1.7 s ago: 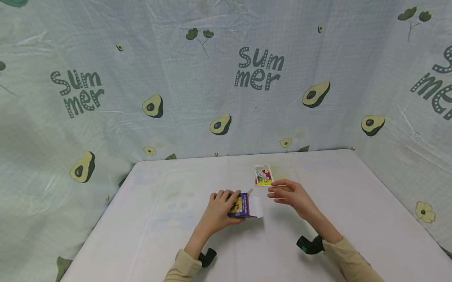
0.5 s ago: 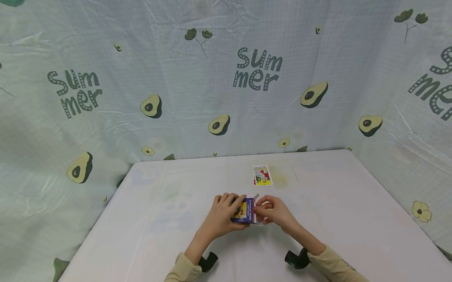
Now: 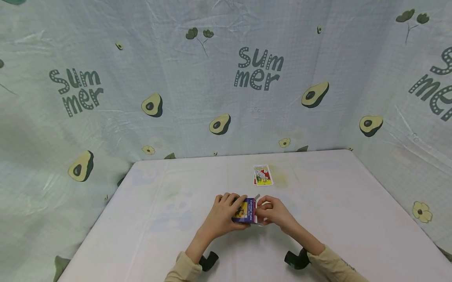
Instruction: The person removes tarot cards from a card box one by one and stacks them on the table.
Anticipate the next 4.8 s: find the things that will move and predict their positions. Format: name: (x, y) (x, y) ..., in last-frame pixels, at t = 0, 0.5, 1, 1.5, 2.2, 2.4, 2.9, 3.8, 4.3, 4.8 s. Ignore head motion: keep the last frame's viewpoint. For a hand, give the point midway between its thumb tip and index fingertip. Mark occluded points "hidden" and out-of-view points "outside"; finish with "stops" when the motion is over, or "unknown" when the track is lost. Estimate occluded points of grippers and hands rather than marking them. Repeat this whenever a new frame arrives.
purple tarot card box: (244, 211) (243, 210) (242, 209) (241, 210) (237, 209) (236, 209) (236, 208) (234, 204) stops
tarot card with blue figure: hidden (256, 211) (257, 211) (257, 211) (257, 210) (259, 210) (262, 208) (265, 202) (266, 190) (266, 181)
left hand: (245, 212) (244, 211) (243, 210) (242, 211) (239, 210) (238, 210) (239, 209) (235, 204) stops
right hand: (253, 209) (252, 206) (255, 204) (255, 205) (260, 203) (261, 202) (268, 200) (276, 193) (280, 184) (280, 178)

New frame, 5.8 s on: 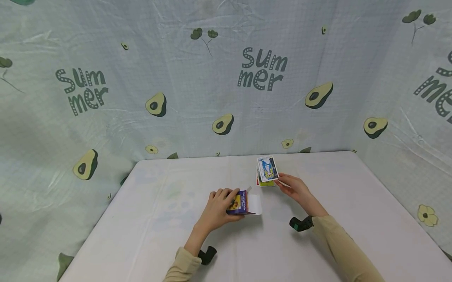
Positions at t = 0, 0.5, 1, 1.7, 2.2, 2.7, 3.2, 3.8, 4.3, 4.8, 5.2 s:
tarot card with blue figure: (268, 169) (268, 167) (266, 170) (265, 174) (266, 176) (262, 177) stops
right hand: (277, 175) (276, 174) (274, 175) (271, 179) (274, 181) (274, 181) (275, 178) (274, 182) (269, 189) (262, 196) (259, 200)

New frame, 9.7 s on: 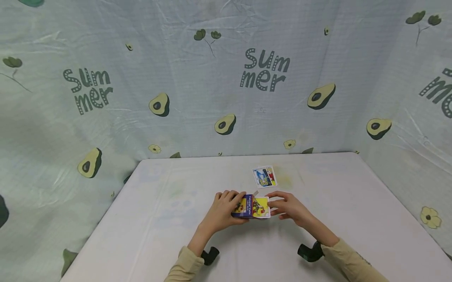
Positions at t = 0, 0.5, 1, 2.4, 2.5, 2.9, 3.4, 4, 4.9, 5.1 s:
yellow tarot card: (261, 208) (264, 207) (266, 206) (274, 201) (275, 200) (275, 195) (275, 189) (271, 181) (267, 175) (267, 175)
right hand: (264, 199) (268, 198) (271, 197) (284, 191) (285, 191) (288, 187) (289, 184) (282, 183) (276, 181) (275, 181)

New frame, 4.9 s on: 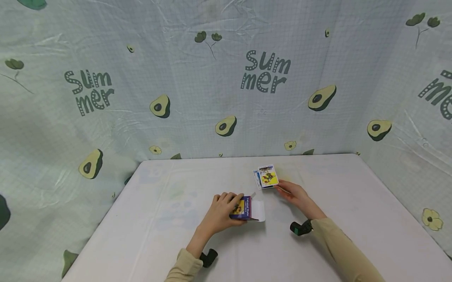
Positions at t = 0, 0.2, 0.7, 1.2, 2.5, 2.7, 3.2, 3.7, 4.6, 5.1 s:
right hand: (277, 182) (276, 182) (274, 182) (274, 183) (277, 185) (278, 184) (280, 187) (278, 188) (265, 196) (258, 203)

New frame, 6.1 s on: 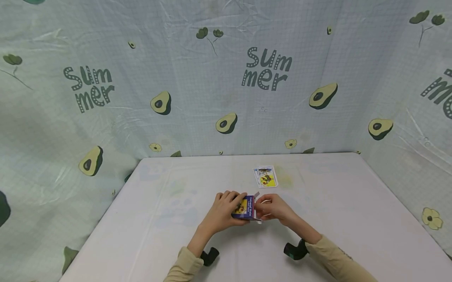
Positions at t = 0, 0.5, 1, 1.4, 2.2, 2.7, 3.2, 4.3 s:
pale tarot card with blue and pink figure: hidden hidden (255, 207) (257, 208) (260, 209) (262, 208) (266, 209) (271, 207)
right hand: (252, 205) (252, 206) (251, 204) (254, 202) (262, 199) (266, 198) (273, 198) (282, 197)

